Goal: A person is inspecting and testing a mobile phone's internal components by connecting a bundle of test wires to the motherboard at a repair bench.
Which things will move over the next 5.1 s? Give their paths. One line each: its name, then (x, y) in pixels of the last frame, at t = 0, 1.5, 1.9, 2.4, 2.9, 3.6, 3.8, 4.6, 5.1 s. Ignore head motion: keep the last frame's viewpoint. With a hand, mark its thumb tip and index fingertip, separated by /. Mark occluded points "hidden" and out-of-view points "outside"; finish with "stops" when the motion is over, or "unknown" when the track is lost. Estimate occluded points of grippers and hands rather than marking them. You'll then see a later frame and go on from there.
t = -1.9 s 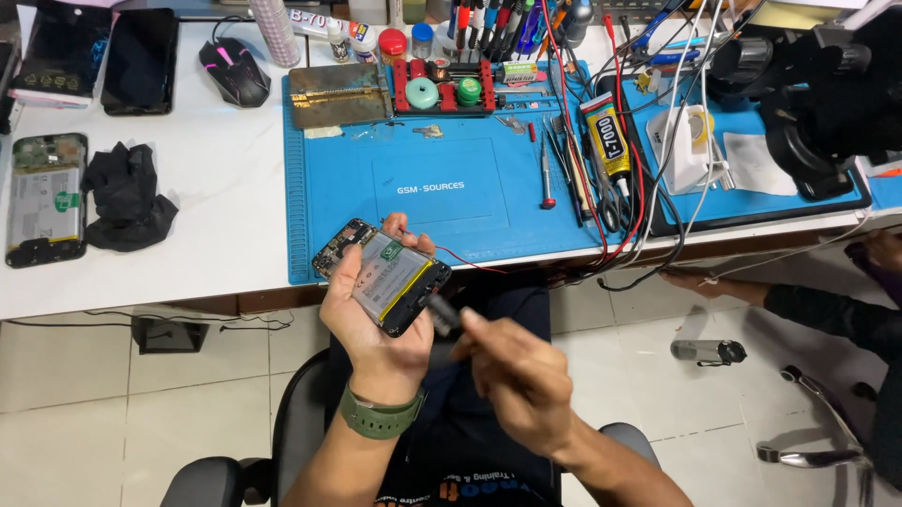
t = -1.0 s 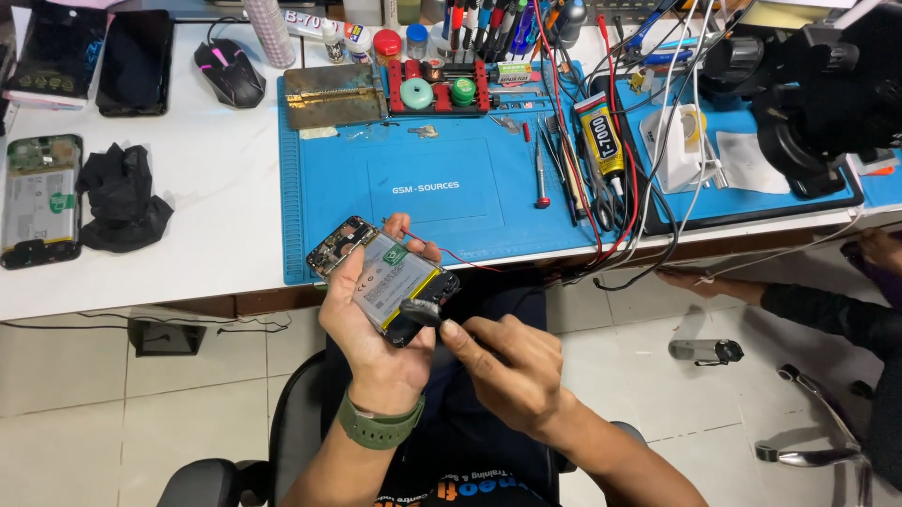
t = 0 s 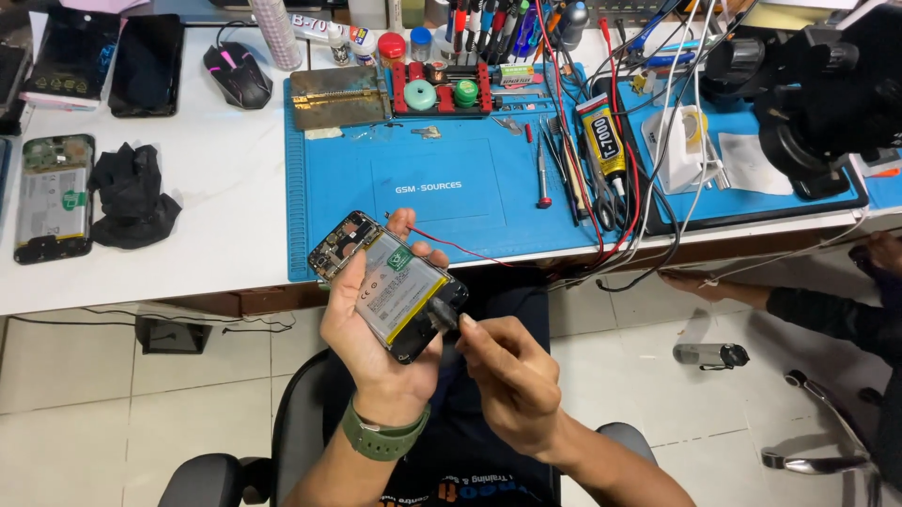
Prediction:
opened phone with exposed battery: (389, 286) (387, 280) (386, 278) (385, 280) (385, 277) (386, 277) (391, 281) (374, 288) (375, 306)
small black cleaning brush: (450, 318) (444, 305) (434, 307) (432, 307) (432, 315) (440, 298) (438, 311) (556, 137) (553, 182)
thin red test cable with black USB plug: (479, 256) (479, 256) (479, 256) (479, 256) (479, 256) (479, 256) (479, 256) (479, 256) (435, 275)
left hand: (355, 255)/(401, 218) (359, 253)/(397, 223) (358, 250)/(394, 222) (359, 252)/(397, 224) (358, 249)/(394, 222) (361, 253)/(396, 225) (366, 254)/(401, 227) (356, 263)/(381, 231) (364, 290)/(414, 232)
right hand: (472, 350)/(467, 328) (455, 324)/(454, 307) (455, 315)/(448, 299) (456, 320)/(448, 303) (460, 327)/(451, 307) (465, 325)/(451, 303) (464, 326)/(455, 303) (538, 176)/(536, 148) (468, 267)/(435, 265)

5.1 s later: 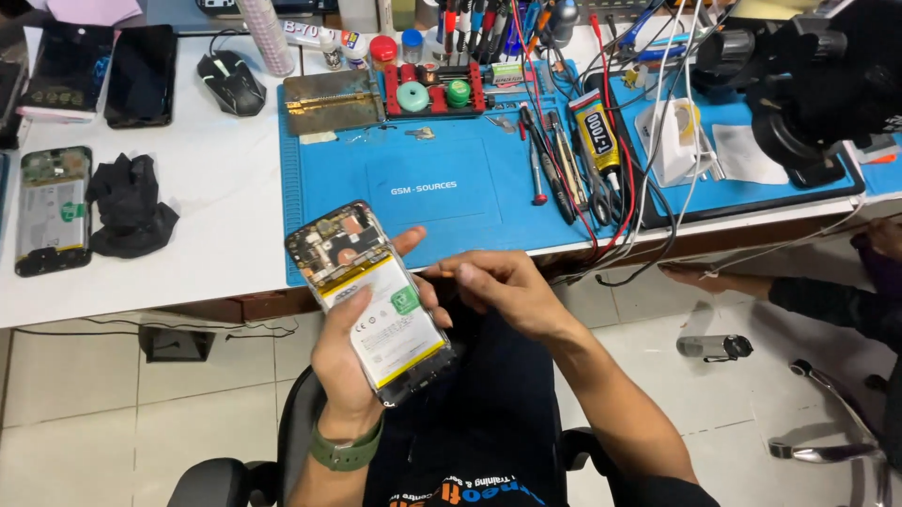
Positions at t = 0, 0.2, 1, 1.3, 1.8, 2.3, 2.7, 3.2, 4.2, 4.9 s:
opened phone with exposed battery: (372, 303) (345, 289) (312, 303) (316, 302) (323, 300) (347, 291) (349, 289) (347, 290) (363, 289) (472, 270)
thin red test cable with black USB plug: (430, 270) (459, 285) (507, 346) (487, 332) (502, 331) (507, 319) (511, 318) (511, 318) (543, 320) (503, 390)
left hand: (360, 287)/(409, 229) (311, 274)/(359, 220) (283, 292)/(326, 241) (287, 290)/(326, 243) (289, 288)/(331, 242) (318, 282)/(359, 230) (320, 283)/(361, 228) (319, 285)/(358, 227) (337, 293)/(383, 225) (476, 266)/(482, 242)
right hand: (464, 262)/(431, 261) (476, 277)/(458, 284) (480, 427)/(451, 414) (424, 439)/(402, 428) (428, 375)/(411, 381) (433, 360)/(422, 395) (436, 360)/(427, 396) (437, 360)/(431, 398) (442, 367)/(435, 400) (539, 333)/(525, 301)

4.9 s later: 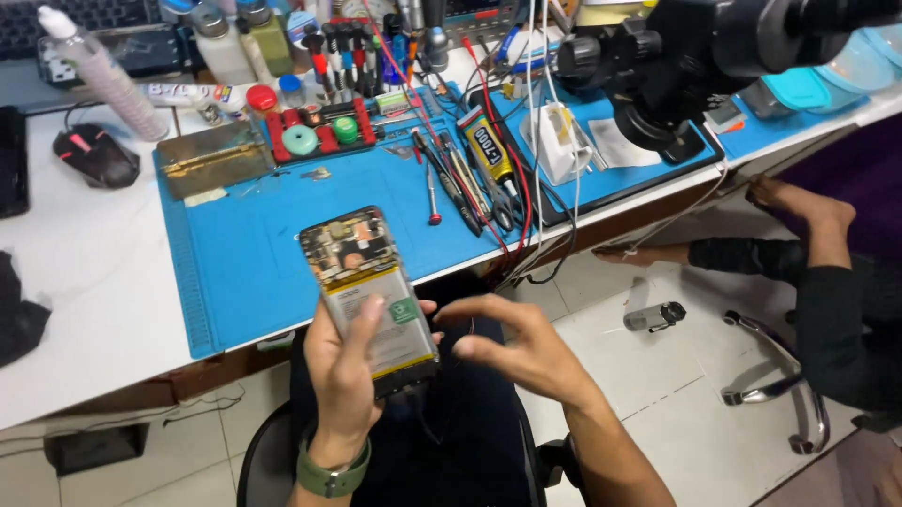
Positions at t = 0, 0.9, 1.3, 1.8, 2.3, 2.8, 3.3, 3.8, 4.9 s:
opened phone with exposed battery: (371, 303) (400, 335) (397, 342) (401, 340) (404, 340) (405, 341) (402, 339) (365, 331) (346, 327)
left hand: (370, 298)/(378, 272) (378, 321)/(383, 305) (374, 324)/(378, 312) (380, 324)/(387, 313) (381, 324)/(387, 318) (384, 324)/(395, 311) (383, 322)/(393, 310) (342, 316)/(353, 308) (320, 312)/(332, 307)
right hand: (451, 350)/(436, 320) (422, 314)/(414, 310) (416, 325)/(400, 308) (421, 322)/(407, 307) (422, 321)/(407, 308) (420, 321)/(407, 304) (418, 318)/(408, 301) (450, 145)/(450, 131) (512, 71)/(499, 71)

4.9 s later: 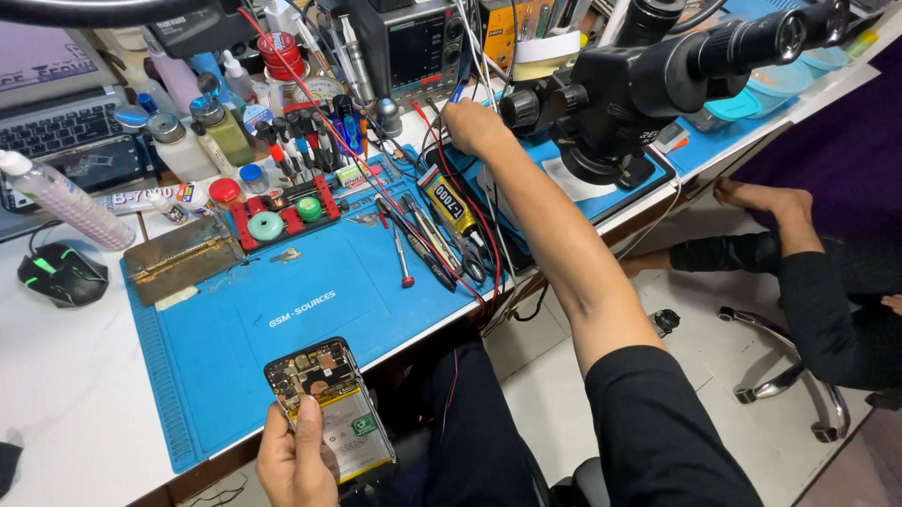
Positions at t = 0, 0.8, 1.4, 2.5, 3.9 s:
opened phone with exposed battery: (333, 411) (331, 413) (331, 413) (325, 415) outside
left hand: (304, 402)/(317, 393) (302, 399)/(314, 387) (302, 401)/(315, 391) (297, 402)/(307, 388) outside/(240, 455)
right hand: (463, 129)/(452, 130) (454, 128)/(446, 111) (459, 133)/(448, 123) (458, 134)/(458, 104) (386, 265)/(383, 241)

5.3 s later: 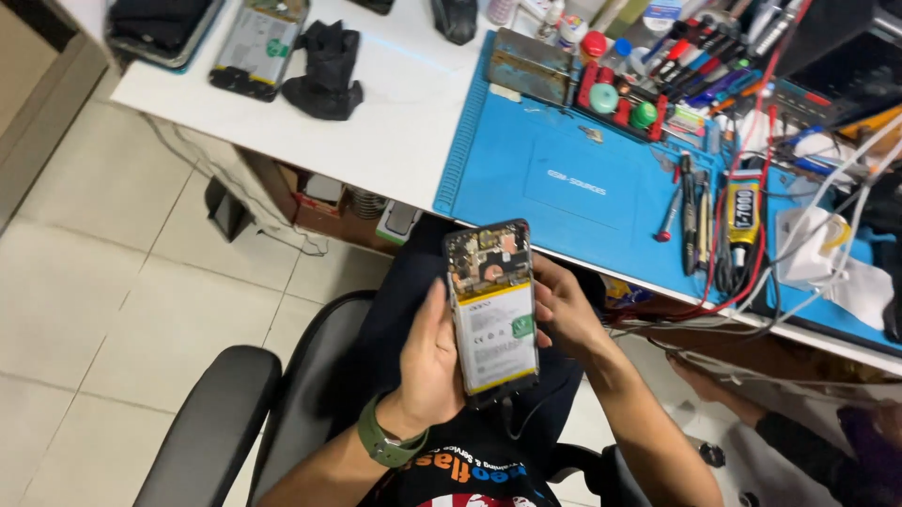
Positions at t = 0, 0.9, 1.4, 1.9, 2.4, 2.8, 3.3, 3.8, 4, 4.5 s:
opened phone with exposed battery: (492, 313) (666, 308) (675, 232) (663, 161) (727, 111) (766, 110) (708, 132) (710, 142) (731, 130) (666, 113)
thin red test cable with black USB plug: (524, 420) (524, 420) (524, 420) (524, 420) (556, 258) (576, 246) (543, 260) (548, 275) (568, 263) (531, 250)
left hand: (447, 283)/(532, 287) (654, 259)/(707, 284) (657, 195)/(695, 197) (648, 128)/(684, 106) (715, 58)/(762, 64) (743, 66)/(804, 75) (685, 98)/(732, 101) (680, 99)/(738, 110) (700, 86)/(761, 123) (631, 79)/(695, 81)
right hand: (516, 281)/(510, 287) (705, 299)/(674, 284) (759, 281)/(712, 234) (679, 277)/(652, 277) (697, 249)/(660, 230) (707, 235)/(680, 238) (670, 249)/(651, 261) (668, 251)/(649, 264) (672, 246)/(651, 260) (648, 230)/(628, 248)

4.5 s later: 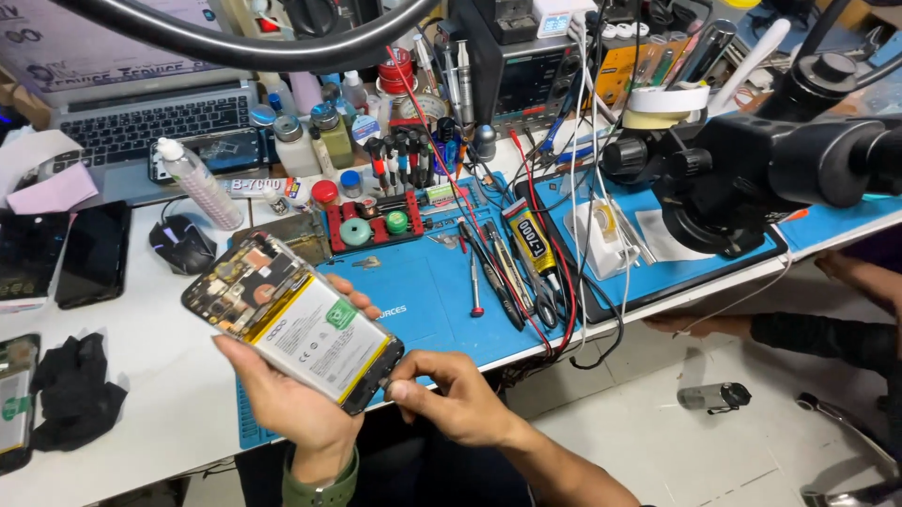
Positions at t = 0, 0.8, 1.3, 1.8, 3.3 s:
opened phone with exposed battery: (295, 323) (323, 318) (336, 314) stops
thin red test cable with black USB plug: (390, 387) (411, 388) stops
left hand: (219, 339)/(312, 272) (256, 335)/(338, 268) (268, 327)/(352, 266) (268, 330)/(349, 268) (272, 327)/(341, 262)
right hand: (392, 386)/(399, 400) (411, 390)/(416, 403) (419, 389)/(425, 400) (419, 389)/(426, 400) (416, 396)/(422, 406)

